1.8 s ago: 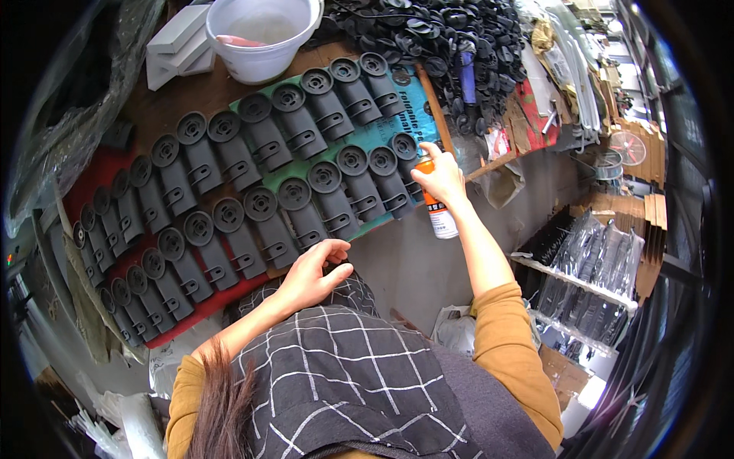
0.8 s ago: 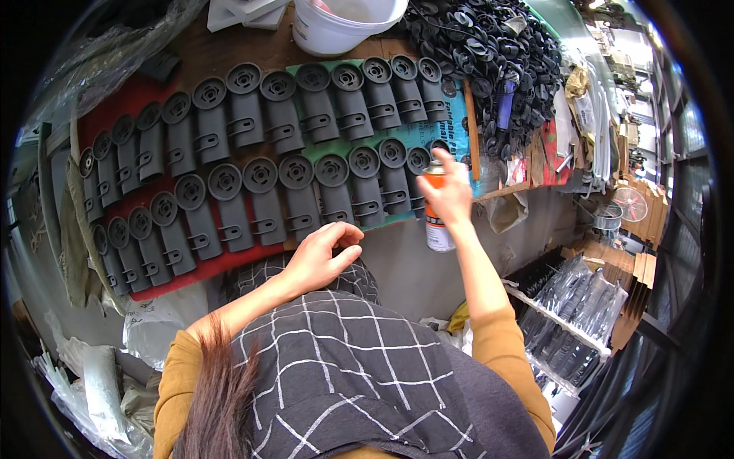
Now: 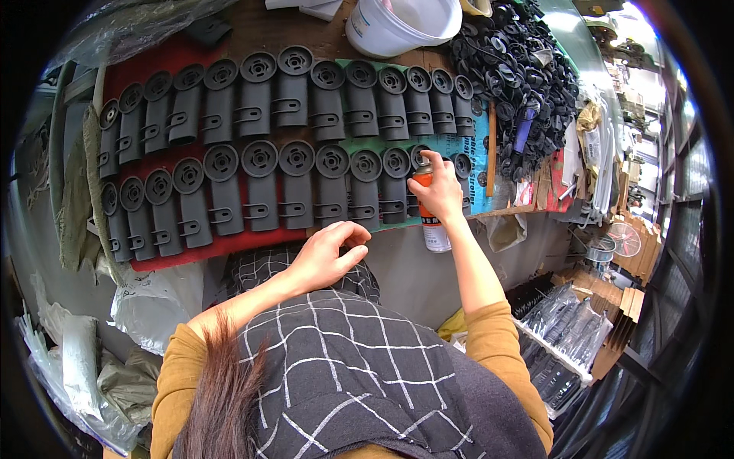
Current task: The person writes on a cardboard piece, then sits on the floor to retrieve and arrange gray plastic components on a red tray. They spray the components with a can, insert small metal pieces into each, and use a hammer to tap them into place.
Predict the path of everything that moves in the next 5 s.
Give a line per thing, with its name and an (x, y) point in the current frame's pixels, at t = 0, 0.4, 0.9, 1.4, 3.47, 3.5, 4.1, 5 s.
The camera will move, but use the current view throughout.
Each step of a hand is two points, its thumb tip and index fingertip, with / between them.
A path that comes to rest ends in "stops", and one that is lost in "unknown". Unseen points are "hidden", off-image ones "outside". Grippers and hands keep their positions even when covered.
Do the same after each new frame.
orange and white spray can: (431, 209) (547, 216) (413, 220) (411, 215) (270, 205) (269, 207) (204, 211) hidden
left hand: (364, 251)/(363, 239) (347, 242)/(345, 226) (326, 239)/(326, 226) unknown
right hand: (412, 184)/(426, 154) (511, 187)/(531, 168) (397, 188)/(414, 163) (394, 186)/(410, 160) (238, 189)/(232, 151) (235, 190)/(229, 152) (178, 204)/(164, 172) unknown

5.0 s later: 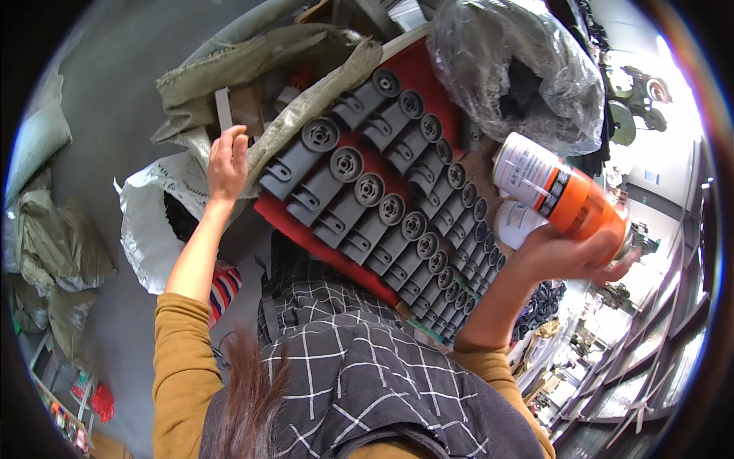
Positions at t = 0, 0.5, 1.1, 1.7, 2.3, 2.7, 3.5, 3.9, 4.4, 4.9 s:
orange and white spray can: (560, 195) (413, 145) (438, 189) (452, 223) (454, 249) (464, 252) (468, 284) (473, 295) (484, 303) (501, 305)
left hand: (243, 137)/(241, 129) (236, 139)/(237, 133) (234, 139)/(235, 135) (227, 138)/(226, 132) (213, 131)/(210, 128) (210, 130)/(205, 127) (192, 126)/(182, 123) (184, 124)/(173, 121) (171, 122)/(160, 117) (166, 104)/(152, 103)
right hand: (582, 202)/(556, 163) (397, 112)/(416, 89) (430, 158)/(448, 138) (448, 192)/(465, 175) (460, 218)/(481, 203) (467, 221)/(485, 210) (476, 261)/(491, 253) (483, 271)/(497, 266) (496, 281)/(508, 279) (519, 285)/(529, 288)

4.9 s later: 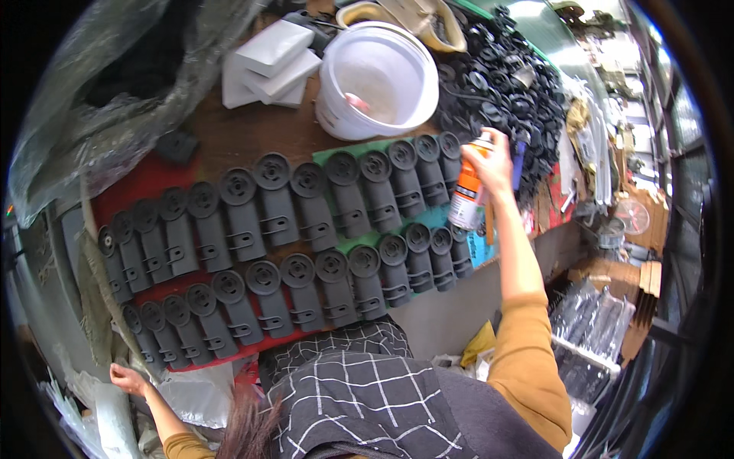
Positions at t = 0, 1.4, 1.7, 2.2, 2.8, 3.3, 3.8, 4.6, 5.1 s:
orange and white spray can: (470, 186) (384, 9) stops
dark gray plastic piece: (175, 147) (168, 131) (161, 83) hidden hidden hidden hidden hidden hidden
small white cardboard box: (274, 48) (283, 61) (254, 70) (203, 128) (193, 133) (206, 119) (188, 114) (181, 135) (181, 135)
translucent plastic tube: hidden hidden hidden hidden hidden hidden (177, 135) (157, 313) (168, 373)
small round tube cap: hidden hidden hidden hidden hidden hidden hidden (157, 330) (127, 337)
left hand: (111, 362)/(110, 365) (191, 151)/(202, 128) (154, 107)/(151, 62) (178, 130)/(188, 125) (199, 146)/(175, 136) (190, 122)/(188, 112) (159, 115)/(163, 103) (145, 329)/(155, 319) (150, 374)/(161, 375)
right hand: (464, 146)/(485, 130) (306, 52)/(270, 39) (271, 89)/(267, 50) (179, 136)/(212, 130) (202, 120)/(197, 127) (209, 132)/(202, 137) (178, 142)/(181, 124) (161, 317)/(155, 298) (181, 379)/(173, 368)

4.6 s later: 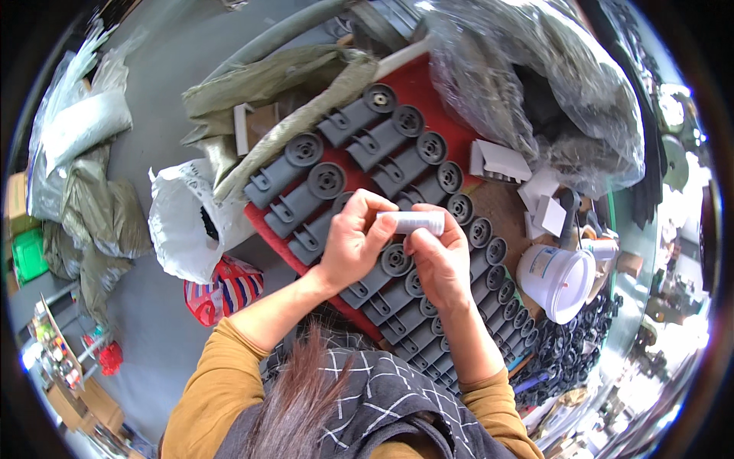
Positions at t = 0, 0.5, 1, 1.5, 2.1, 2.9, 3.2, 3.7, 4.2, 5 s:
translucent plastic tube: (413, 223) (302, 234) (300, 199) (266, 209) hidden hidden hidden hidden hidden hidden
small round tube cap: (382, 221) (302, 156) (250, 115) hidden hidden hidden hidden hidden hidden hidden
stack of small metal bearings: hidden hidden hidden (256, 215) (268, 217) (284, 211) (290, 210) (316, 236) (341, 261) hidden
left hand: (395, 214)/(391, 214) (288, 210)/(285, 221) (233, 99)/(259, 100) (266, 168)/(302, 190) (271, 197)/(280, 201) (290, 186)/(293, 196) (297, 184)/(299, 196) (328, 207)/(327, 220) (359, 236)/(359, 244) (375, 258)/(374, 252)
right hand: (415, 231)/(414, 210) (296, 250)/(304, 236) (287, 211)/(295, 210) (269, 219)/(269, 197) (278, 205)/(285, 201) (295, 207)/(301, 199) (330, 184)/(337, 182) (352, 215)/(359, 212) (354, 255)/(358, 253) (394, 262)/(399, 261)

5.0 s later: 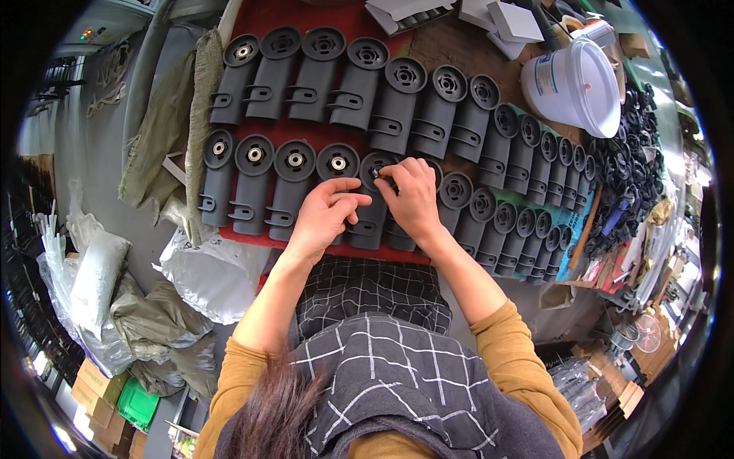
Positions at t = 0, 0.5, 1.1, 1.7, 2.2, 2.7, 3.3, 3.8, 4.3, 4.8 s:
stack of small metal bearings: hidden hidden hidden hidden (446, 225) hidden hidden (474, 230) hidden hidden
left hand: (355, 189)/(357, 182) (392, 192)/(393, 194) (429, 197)/(426, 194) (468, 214)/(455, 213) (463, 208)/(460, 205) (492, 222)/(478, 212) (505, 233)/(498, 241) (497, 197)/(479, 212) (493, 174)/(484, 174) (376, 12)/outside
right hand: (382, 178)/(386, 173) (424, 184)/(430, 184) (453, 193)/(460, 190) (463, 233)/(469, 228) (472, 220)/(481, 213) (481, 236)/(488, 227) (498, 242)/(503, 234) (495, 224)/(502, 218) (514, 227)/(522, 225) (461, 80)/(465, 78)

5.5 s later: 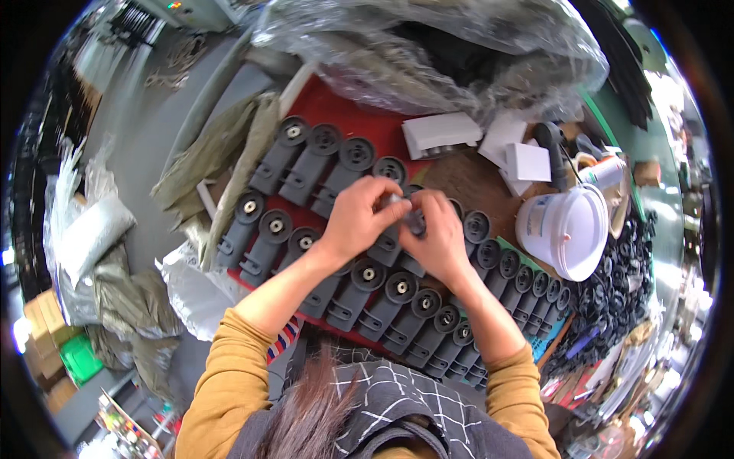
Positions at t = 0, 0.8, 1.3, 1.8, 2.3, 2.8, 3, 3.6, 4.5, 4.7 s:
translucent plastic tube: (406, 211) (249, 244) (169, 183) hidden hidden hidden hidden hidden hidden hidden
stack of small metal bearings: hidden hidden (226, 245) (251, 211) (285, 200) (317, 200) (340, 205) (366, 222) (379, 244) (385, 248)
left hand: (405, 204)/(396, 186) (192, 185)/(220, 179) (212, 230)/(232, 222) (244, 198)/(257, 190) (283, 182)/(290, 184) (320, 177)/(328, 188) (342, 181)/(348, 195) (382, 193)/(375, 207) (402, 219)/(400, 222) (409, 225)/(405, 227)
right hand: (403, 225)/(411, 208) (241, 254)/(255, 244) (175, 202)/(173, 174) (276, 169)/(281, 166) (318, 177)/(325, 168) (353, 167)/(360, 163) (356, 196)/(361, 191) (380, 220)/(386, 215) (445, 219)/(450, 218) (440, 230)/(449, 227)

